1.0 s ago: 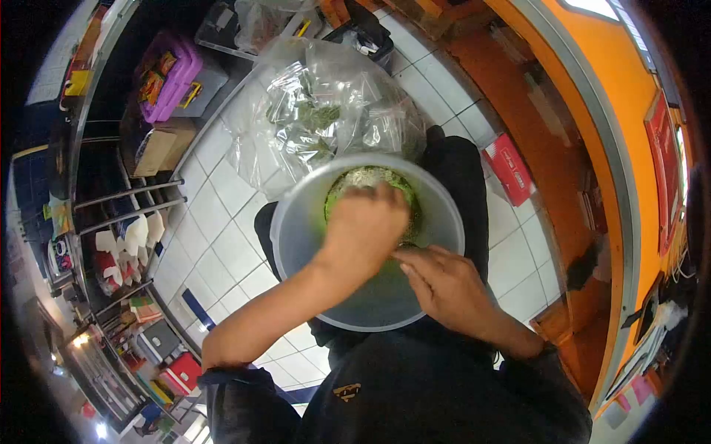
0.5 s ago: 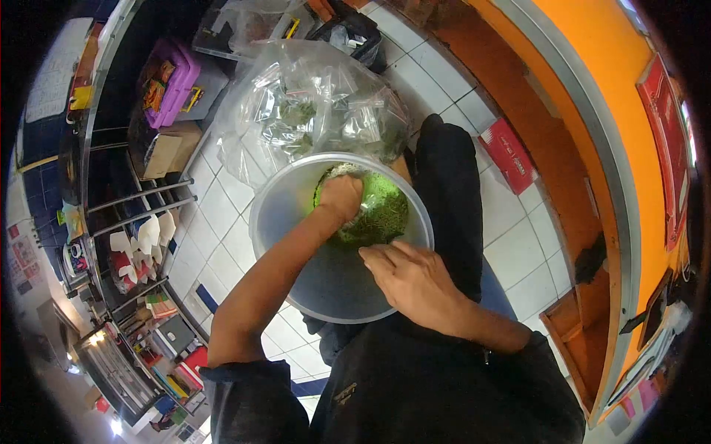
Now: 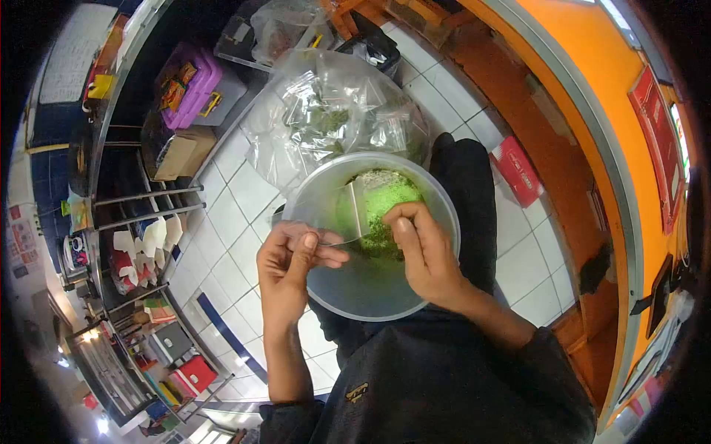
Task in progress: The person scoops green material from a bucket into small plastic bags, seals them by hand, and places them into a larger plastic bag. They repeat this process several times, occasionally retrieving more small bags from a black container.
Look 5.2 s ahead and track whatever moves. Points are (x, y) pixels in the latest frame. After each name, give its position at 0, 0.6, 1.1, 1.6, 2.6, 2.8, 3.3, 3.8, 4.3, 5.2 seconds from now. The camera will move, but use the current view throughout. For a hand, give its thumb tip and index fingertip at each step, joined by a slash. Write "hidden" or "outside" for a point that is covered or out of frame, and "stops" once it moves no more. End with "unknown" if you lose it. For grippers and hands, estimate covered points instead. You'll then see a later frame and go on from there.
small clear zip bag: (337, 216) (326, 240) (316, 235) (317, 254) (326, 268) (324, 264) (328, 263) (315, 246) (311, 246) (285, 273)
black plastic spoon: hidden (378, 277) (385, 269) (413, 232) hidden hidden hidden hidden hidden (386, 236)
left hand: (310, 229)/(315, 231) (316, 256)/(320, 259) (301, 254)/(294, 254) (338, 254)/(346, 267) (340, 262)/(345, 273) (340, 264)/(343, 275) (338, 268)/(339, 278) (326, 252)/(326, 271) (325, 260)/(312, 260) (301, 279)/(273, 251)
right hand: (397, 222)/(389, 216) (351, 252)/(345, 231) (358, 236)/(359, 235) (350, 268)/(349, 256) (350, 277)/(345, 259) (347, 277)/(345, 264) (345, 279)/(357, 273) (348, 257)/(356, 247) (340, 257)/(346, 251) (397, 248)/(397, 241)

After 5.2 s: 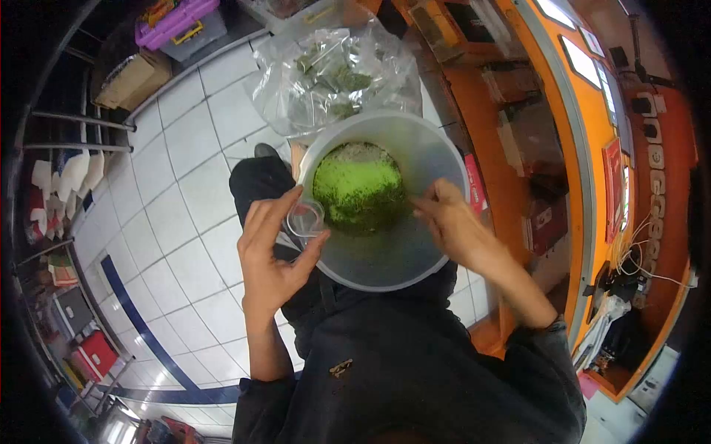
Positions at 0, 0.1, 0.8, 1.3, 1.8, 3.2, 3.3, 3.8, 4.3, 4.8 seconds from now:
small clear zip bag: (304, 219) (300, 224) (287, 228) (295, 233) (357, 226) (392, 219) (392, 219) (393, 222) (386, 212) (378, 113)
black plastic spoon: (413, 200) (417, 188) (401, 196) (391, 201) (418, 207) (375, 178) stops
left hand: (320, 231)/(300, 186) (317, 234)/(296, 190) (306, 237)/(286, 197) (310, 246)/(289, 197) (360, 246)/(353, 194) (394, 224)/(394, 194) (387, 219)/(388, 209) (385, 210)/(386, 202) (387, 196)/(384, 190) (335, 105)/(343, 104)
right hand: (422, 214)/(419, 207) (428, 205)/(429, 201) (409, 175)/(408, 175) (414, 197)/(406, 191) (452, 202)/(445, 206) (419, 210)/(420, 195) (416, 211)/(418, 197) (410, 209)/(416, 196) (405, 194)/(411, 185) (411, 89)/(416, 75)

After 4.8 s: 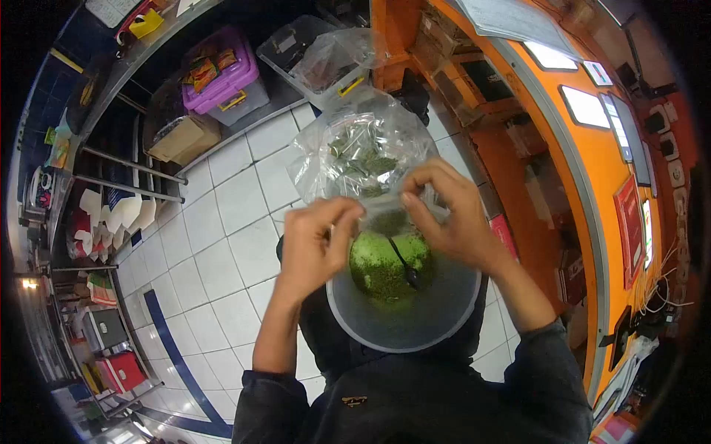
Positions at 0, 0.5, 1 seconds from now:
large clear plastic bag of packets: (362, 151) (368, 160) (375, 159)
left hand: (352, 211)/(359, 208) (389, 164)/(396, 147) (374, 168)/(377, 143)
right hand: (409, 195)/(411, 183) (438, 117)/(435, 110) (446, 125)/(452, 112)

